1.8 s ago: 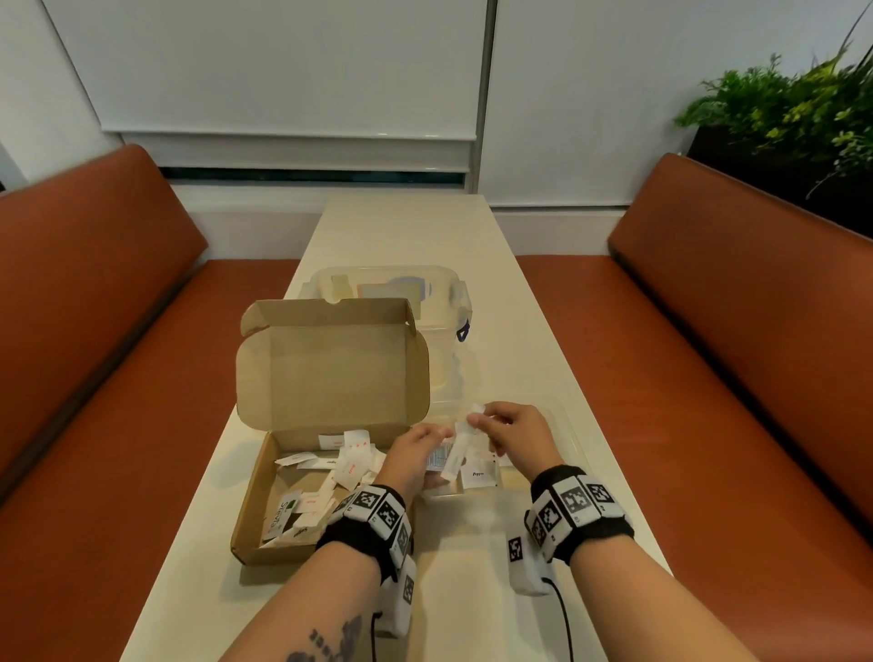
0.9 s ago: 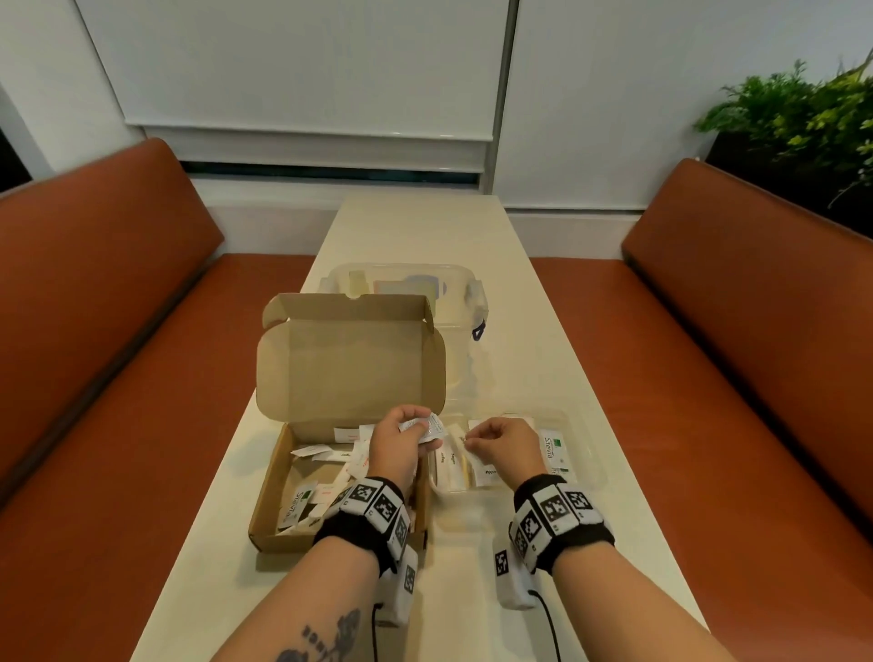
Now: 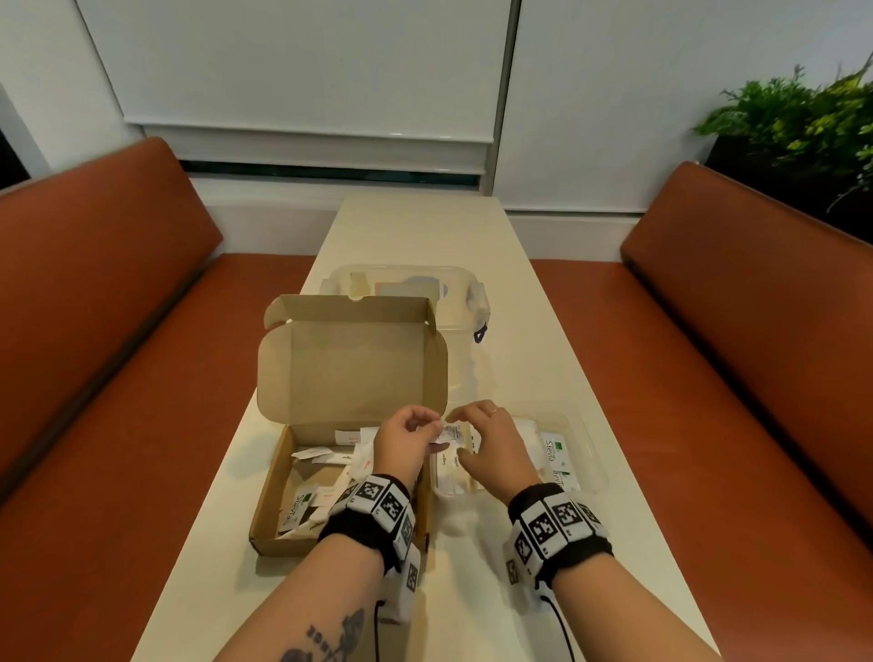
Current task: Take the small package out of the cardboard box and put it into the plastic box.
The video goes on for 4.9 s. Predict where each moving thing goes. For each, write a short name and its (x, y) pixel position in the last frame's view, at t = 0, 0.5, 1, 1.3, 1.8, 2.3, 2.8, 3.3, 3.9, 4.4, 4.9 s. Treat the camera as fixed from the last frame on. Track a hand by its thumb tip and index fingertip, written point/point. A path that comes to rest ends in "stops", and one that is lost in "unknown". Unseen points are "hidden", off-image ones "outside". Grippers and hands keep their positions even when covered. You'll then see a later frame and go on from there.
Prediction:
white and green sachet: (453, 434) (546, 422) (570, 449) (556, 451) stops
bunch of white sachets: (362, 456) (362, 456) (362, 456) (362, 456) (362, 456) (362, 456) (373, 456) (383, 456) (395, 456) (373, 418) (377, 422)
left hand: (439, 424)/(440, 420) (521, 470)/(508, 470) (508, 499)/(511, 488) (508, 499)/(511, 488) (509, 500)/(512, 491) (455, 425)/(446, 431) (386, 478)/(355, 435) (391, 458)/(391, 449) (399, 460)/(389, 452) (369, 384)/(372, 397) (381, 396)/(378, 402)
right hand: (458, 449)/(447, 422) (559, 433)/(554, 426) (592, 451)/(583, 436) (581, 461)/(568, 463) (568, 469)/(554, 458) (510, 412)/(503, 406) (398, 473)/(386, 448) (380, 486)/(382, 445) (411, 450)/(403, 443) (355, 441)/(364, 434) (385, 435)/(380, 422)

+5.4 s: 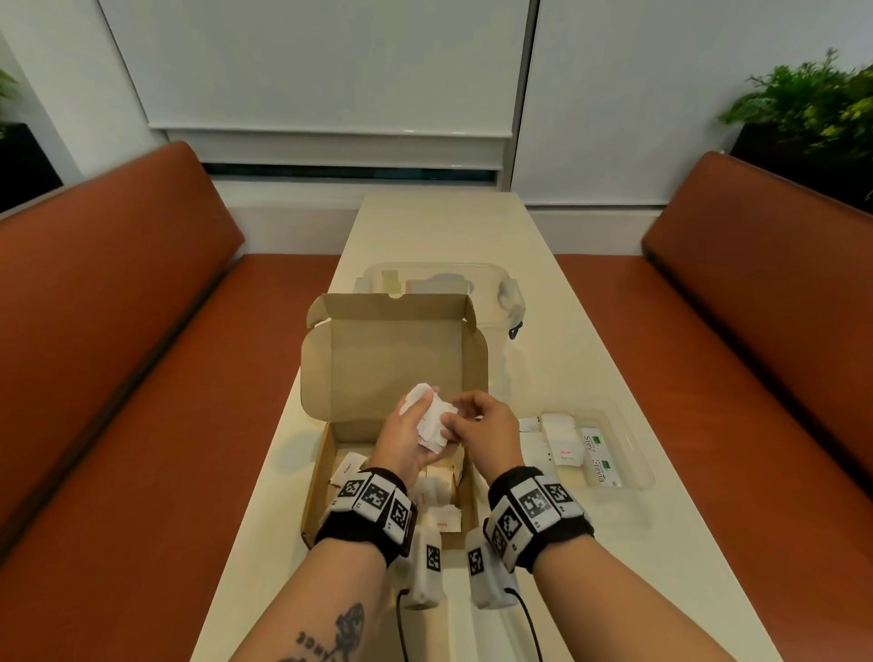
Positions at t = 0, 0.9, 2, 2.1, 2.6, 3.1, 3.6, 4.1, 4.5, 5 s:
bunch of white sachets: (430, 416) (505, 430) (528, 438) (524, 438) (512, 441) (514, 441) (514, 442) (518, 444) (511, 439) (506, 439)
small white sachet: hidden hidden (567, 423) (576, 419) (557, 435) (557, 434) (557, 437) (555, 435) hidden hidden
left hand: (431, 396)/(439, 392) (514, 421)/(514, 411) (533, 437)/(527, 415) (528, 438)/(524, 416) (518, 440)/(511, 418) (520, 441)/(514, 420) (520, 441)/(513, 419) (523, 444)/(521, 421) (517, 438)/(511, 417) (514, 436)/(509, 417)
right hand: (448, 415)/(449, 404) (527, 434)/(530, 428) (569, 425)/(577, 417) (583, 417)/(584, 412) (578, 442)/(557, 438) (574, 442)/(556, 442) (576, 448)/(564, 443) (578, 440)/(565, 439) (543, 416)/(553, 439) (559, 421)/(562, 423)

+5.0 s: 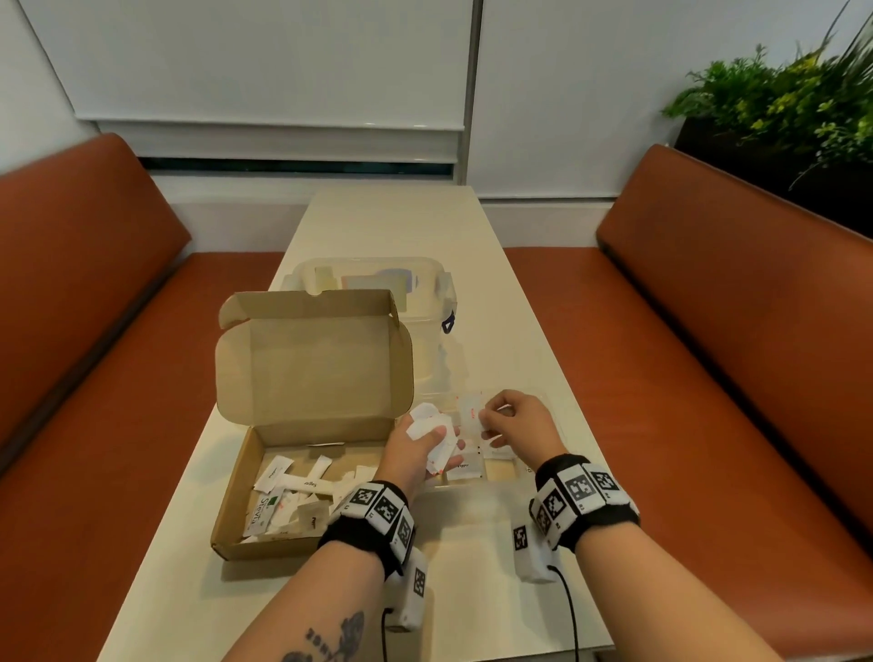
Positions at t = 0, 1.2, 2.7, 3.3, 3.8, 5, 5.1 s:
small white sachet: (473, 414) (488, 426) hidden hidden hidden hidden hidden
small white sachet: hidden hidden hidden hidden (462, 405) (487, 430) (488, 430)
left hand: (442, 431)/(437, 412) (447, 434)/(440, 414) (440, 460)/(452, 425) (440, 425)/(443, 405) (438, 433)/(437, 409) stops
right hand: (484, 414)/(486, 416) (510, 439)/(497, 430) (442, 437)/(452, 431) (443, 443)/(455, 428) (461, 415)/(462, 421) (507, 439)/(500, 446) (512, 439)/(504, 442)

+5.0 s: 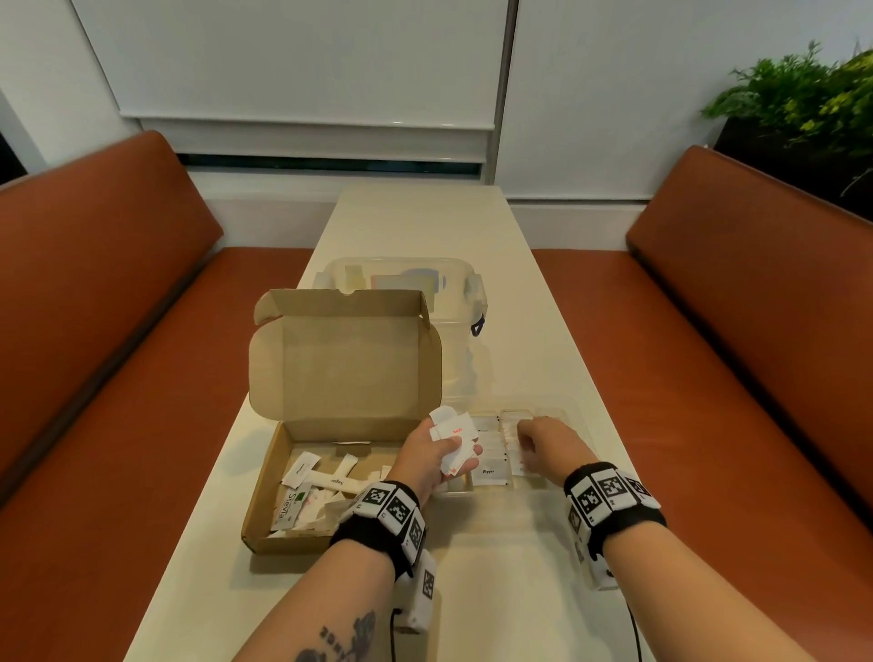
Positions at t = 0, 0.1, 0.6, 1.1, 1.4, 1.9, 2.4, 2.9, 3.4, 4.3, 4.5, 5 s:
small white sachet: hidden hidden hidden (475, 430) (479, 426) (524, 448) (520, 448) (517, 446) (520, 446) hidden hidden hidden
small white sachet: hidden hidden hidden hidden hidden hidden hidden hidden hidden (478, 436) (474, 434) (525, 449)
left hand: (459, 442)/(457, 414) (460, 442)/(457, 414) (464, 447)/(461, 416) (469, 447)/(462, 417) (471, 454)/(467, 420) (469, 455)/(466, 424) (469, 455)/(468, 425) (472, 457)/(468, 424) (478, 459)/(473, 430) (463, 439)/(465, 418) (455, 451)/(462, 418) (448, 450)/(454, 422)
right hand: (535, 447)/(528, 454) (540, 447)/(533, 450) (515, 431)/(513, 432) (476, 438)/(477, 424) (484, 436)/(480, 420) (543, 440)/(537, 443) (544, 445)/(532, 441) (531, 444)/(524, 447) (535, 443)/(527, 447) (475, 451)/(473, 425) (484, 434)/(485, 419) (539, 449)/(538, 443)

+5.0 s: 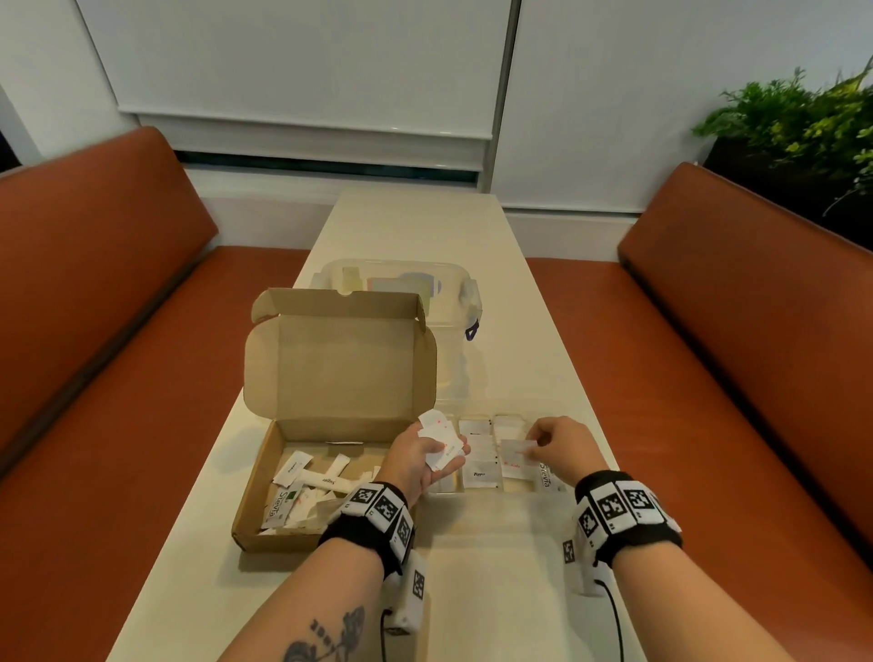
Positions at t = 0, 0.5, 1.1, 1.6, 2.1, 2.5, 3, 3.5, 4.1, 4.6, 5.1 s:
small white sachet: hidden hidden hidden hidden hidden (465, 440) (523, 416) (516, 456) (510, 455) stops
left hand: (440, 452)/(447, 424) (440, 454)/(449, 422) (443, 457)/(449, 423) (443, 457)/(449, 424) (451, 459)/(451, 422) (455, 442)/(452, 419) (440, 434)/(446, 423) stops
right hand: (530, 453)/(529, 446) (532, 454)/(519, 452) (530, 459)/(522, 452) (526, 458)/(523, 459) (508, 450)/(516, 446) (457, 454)/(468, 433) (519, 426)/(530, 429) (522, 448)/(519, 451) (528, 465)/(520, 457) (517, 456)/(507, 453) (523, 463)/(513, 460)

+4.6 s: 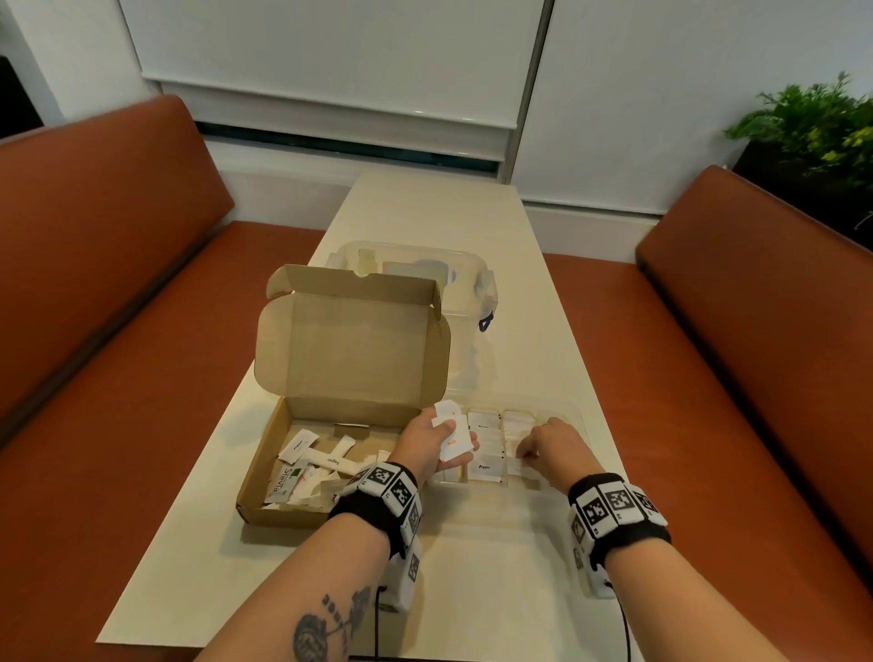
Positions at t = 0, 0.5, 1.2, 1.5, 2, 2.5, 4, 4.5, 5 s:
small white sachet: hidden hidden hidden (467, 441) (504, 438) (519, 461) hidden hidden hidden
small white sachet: hidden hidden hidden hidden hidden hidden (482, 422) (495, 433) (519, 456)
left hand: (449, 422)/(456, 410) (450, 423)/(456, 409) (471, 430)/(467, 412) (457, 419)/(462, 413) (450, 419)/(456, 412) (448, 419)/(456, 413) (476, 430)/(463, 406) (453, 418)/(459, 414) (452, 418)/(459, 414)
right hand: (523, 450)/(513, 447) (529, 458)/(519, 454) (455, 454)/(462, 428) (465, 448)/(467, 438) (515, 431)/(515, 427) (532, 459)/(526, 460) (488, 426)/(484, 418) (504, 433)/(507, 433) (541, 458)/(531, 460)

